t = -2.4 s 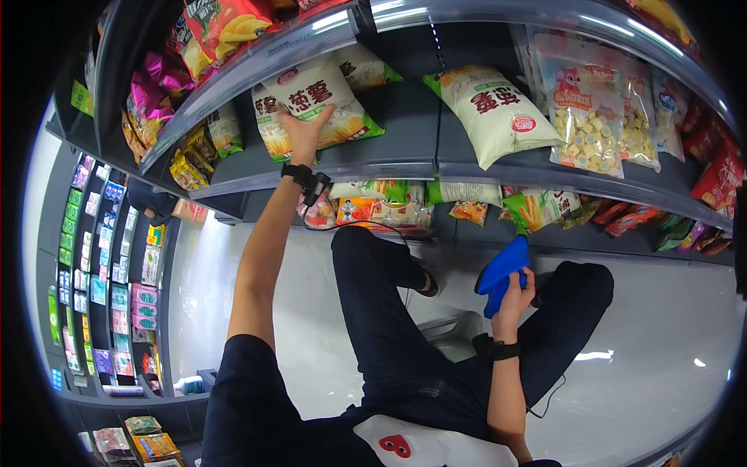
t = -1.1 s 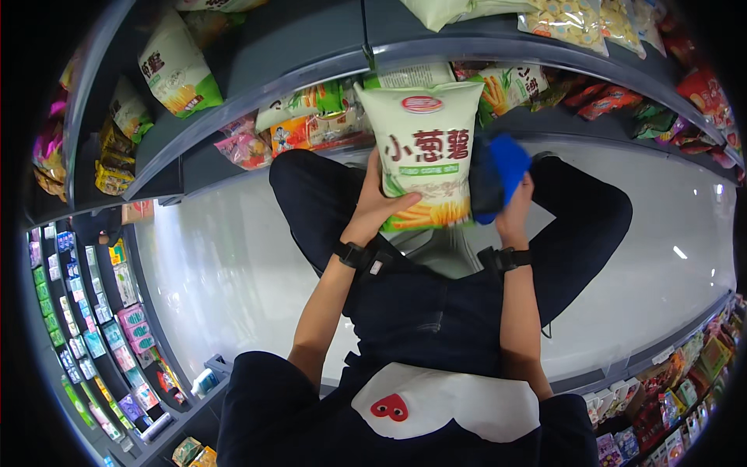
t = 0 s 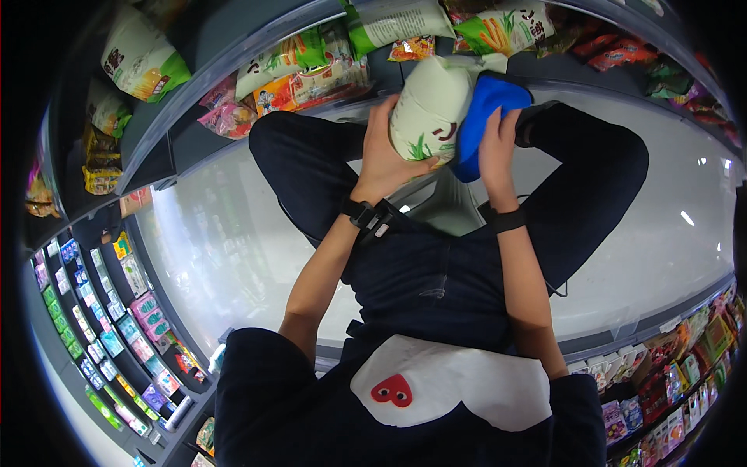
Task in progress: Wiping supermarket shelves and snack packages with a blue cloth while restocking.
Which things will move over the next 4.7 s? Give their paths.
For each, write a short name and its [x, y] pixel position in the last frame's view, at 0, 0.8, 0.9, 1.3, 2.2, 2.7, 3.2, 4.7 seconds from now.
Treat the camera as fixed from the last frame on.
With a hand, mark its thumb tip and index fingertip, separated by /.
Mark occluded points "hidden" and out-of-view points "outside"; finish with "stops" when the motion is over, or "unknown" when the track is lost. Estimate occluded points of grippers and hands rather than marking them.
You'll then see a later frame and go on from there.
blue cloth with dark backing: [488, 117] [447, 135] [442, 132] [441, 132] [529, 110] [443, 131] [439, 140] [478, 133]
pale green potato stick bag: [434, 107] [404, 105] [403, 101] [405, 94] [421, 103] [418, 88] [429, 94] [433, 120]
left hand: [436, 159]/[403, 97] [375, 115]/[403, 112] [376, 114]/[402, 112] [408, 130]/[387, 102] [397, 121]/[403, 114] [420, 134]/[389, 100] [432, 144]/[401, 103] [425, 139]/[413, 114]
right hand: [485, 104]/[500, 95] [433, 150]/[455, 118] [419, 163]/[446, 118] [407, 178]/[432, 121] [542, 115]/[534, 98] [424, 161]/[434, 129] [422, 153]/[435, 127] [496, 104]/[489, 106]

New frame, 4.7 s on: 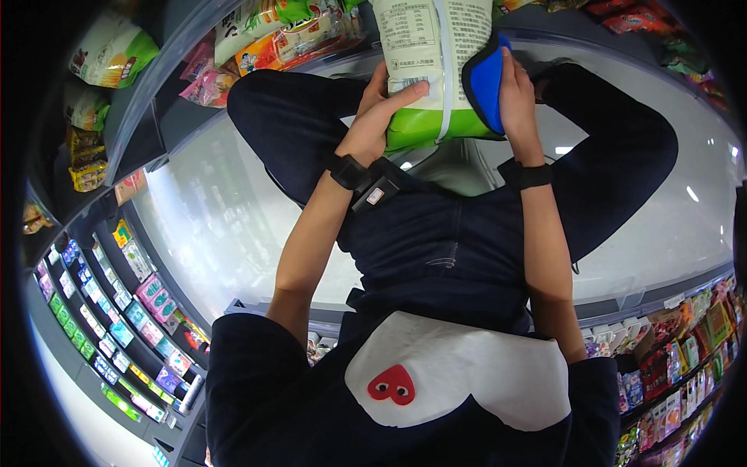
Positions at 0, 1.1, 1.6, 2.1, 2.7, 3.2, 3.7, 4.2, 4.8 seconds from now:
blue cloth with dark backing: [487, 84] [483, 75] [425, 92] [433, 90] [468, 89] [450, 79] [437, 80] [430, 96] [448, 83]
pale green potato stick bag: [435, 68] [411, 72] [392, 64] [385, 61] [394, 79] [369, 61] outside hidden hidden
left hand: [427, 89]/[412, 63] [413, 74]/[413, 74] [392, 82]/[409, 83] [398, 83]/[405, 81] [397, 72]/[413, 78] [389, 81]/[371, 70] [287, 66]/[146, 60] unknown
right hand: [507, 52]/[499, 55] [483, 57]/[502, 53] [408, 128]/[415, 112] [414, 119]/[428, 100] [449, 91]/[469, 81] [434, 98]/[450, 82] [414, 81]/[432, 72] [406, 93]/[423, 81] [429, 77]/[448, 71]

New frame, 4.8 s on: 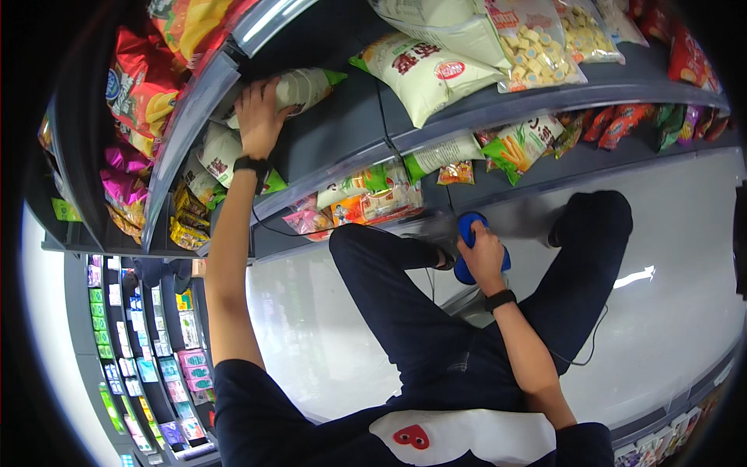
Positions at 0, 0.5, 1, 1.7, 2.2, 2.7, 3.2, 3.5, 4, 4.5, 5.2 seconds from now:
blue cloth with dark backing: [475, 243] [485, 223] hidden hidden [525, 230] [484, 226] [500, 284] [509, 274] [494, 252] [479, 242] [496, 249]
pale green potato stick bag: [289, 91] [343, 225] [434, 276] [468, 289] [447, 231] [468, 232] [464, 224] [464, 229] [447, 214] [442, 198] [471, 212]
left hand: [288, 107]/[277, 77] [302, 254]/[259, 211] [369, 199]/[376, 174] [424, 280]/[435, 261] [436, 217]/[434, 207] [481, 236]/[465, 204] [440, 222]/[445, 210] [433, 210]/[452, 209] [413, 204]/[437, 199] [464, 217]/[420, 199] [467, 238]/[462, 210]
right hand: [462, 239]/[475, 234] [502, 205]/[496, 193] [476, 245]/[436, 258] [485, 239]/[475, 240] [557, 232]/[547, 202] [471, 234]/[483, 199] [511, 207]/[493, 209] [514, 210]/[497, 214] [492, 219]/[502, 211] [483, 224]/[490, 214] [507, 223]/[512, 202]

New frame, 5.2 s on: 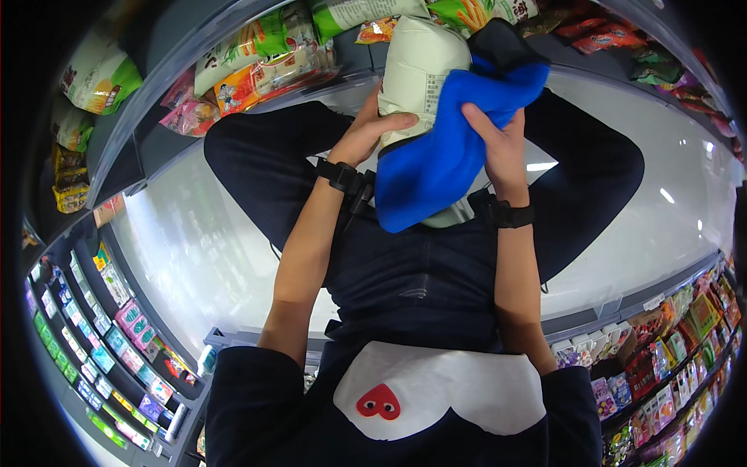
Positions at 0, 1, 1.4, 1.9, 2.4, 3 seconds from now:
blue cloth with dark backing: [461, 134] [427, 124] [478, 120] [480, 123] [456, 116] [449, 102]
pale green potato stick bag: [420, 79] [378, 65] [397, 81] [409, 108] [381, 80] [405, 76]
left hand: [419, 116]/[404, 75] [369, 88]/[349, 64] [396, 109]/[363, 65] [367, 111]/[386, 82] [342, 73]/[357, 57] [419, 113]/[375, 57]
right hand: [486, 103]/[488, 75] [451, 115]/[448, 106] [487, 106]/[483, 88] [449, 129]/[444, 113] [438, 118]/[444, 87] [451, 106]/[464, 73]

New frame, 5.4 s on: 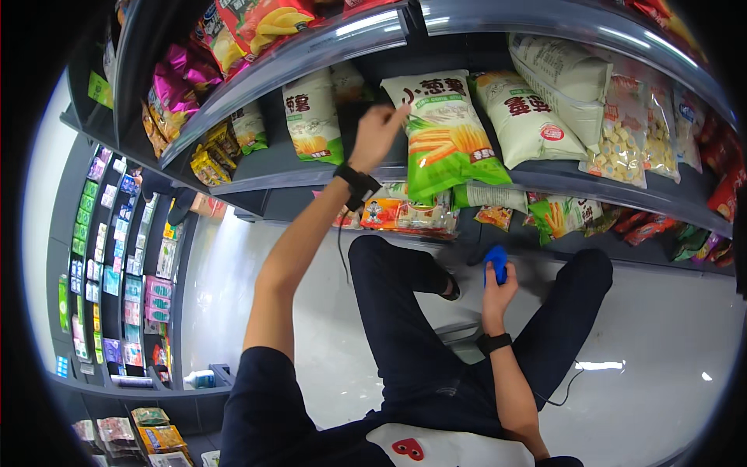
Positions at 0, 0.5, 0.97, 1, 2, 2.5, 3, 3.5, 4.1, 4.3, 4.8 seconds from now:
blue cloth with dark backing: [496, 262] [496, 266] [462, 269] [460, 272] [542, 306] [496, 264] [503, 283] [500, 272] [524, 280] [528, 294] [535, 304]
pale green potato stick bag: [313, 117] [298, 116] [354, 206] [370, 211] [501, 246] [491, 204] [508, 215] [510, 319] [497, 328] [486, 335] [493, 345]
left hand: [395, 105]/[393, 110] [314, 128]/[268, 107] [365, 257]/[321, 204] [383, 268]/[337, 209] [499, 278]/[477, 227] [502, 280]/[480, 232] [501, 282]/[489, 243] [507, 315]/[505, 260] [505, 324]/[514, 282] [499, 335]/[519, 304] [514, 325]/[524, 316]
right hand: [492, 264]/[497, 270] [494, 268]/[500, 272] [455, 281]/[471, 264] [452, 287]/[469, 266] [565, 303]/[569, 282] [536, 263]/[542, 235] [529, 294]/[545, 269] [529, 258]/[527, 223] [561, 237]/[562, 222] [561, 246]/[564, 233] [563, 259]/[564, 249]

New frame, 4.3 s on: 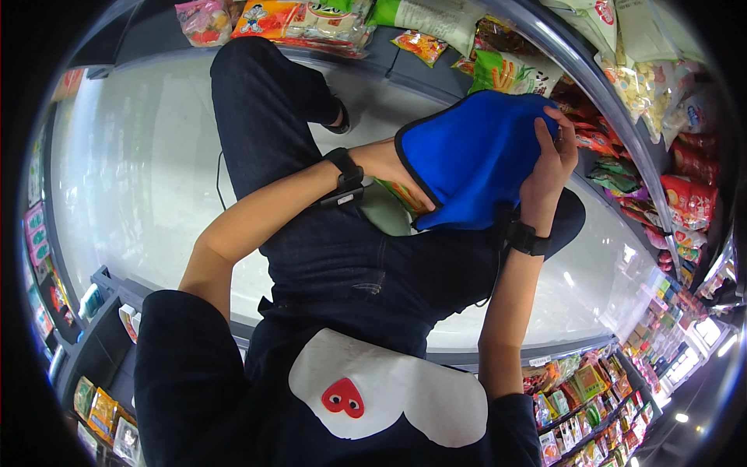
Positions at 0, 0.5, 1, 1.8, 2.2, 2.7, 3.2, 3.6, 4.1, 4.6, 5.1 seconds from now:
blue cloth with dark backing: [476, 158] [477, 170] [486, 133] [473, 100] [453, 97] [464, 97] [482, 109] [463, 112] [512, 112] [500, 115] [408, 114]
pale green potato stick bag: [403, 194] [407, 206] [392, 165] [442, 166] [424, 151] [428, 113] [431, 116] [421, 84] [456, 112] [442, 136] [398, 65]
left hand: [430, 202]/[456, 164] [449, 191]/[453, 178] [432, 149]/[447, 113] [427, 131]/[439, 108] [435, 126]/[421, 70] [401, 79]/[395, 49] [430, 100]/[413, 63] [428, 117]/[410, 65] [442, 159]/[442, 82] [443, 159]/[444, 76] [395, 88]/[368, 48]
right hand: [541, 121]/[549, 109] [530, 133]/[534, 123] [558, 138]/[565, 119] [519, 116]/[489, 101] [486, 123]/[462, 108] [483, 124]/[460, 110] [490, 129]/[498, 111] [439, 135]/[470, 101] [511, 115]/[521, 103] [500, 120]/[495, 102] [397, 144]/[425, 106]

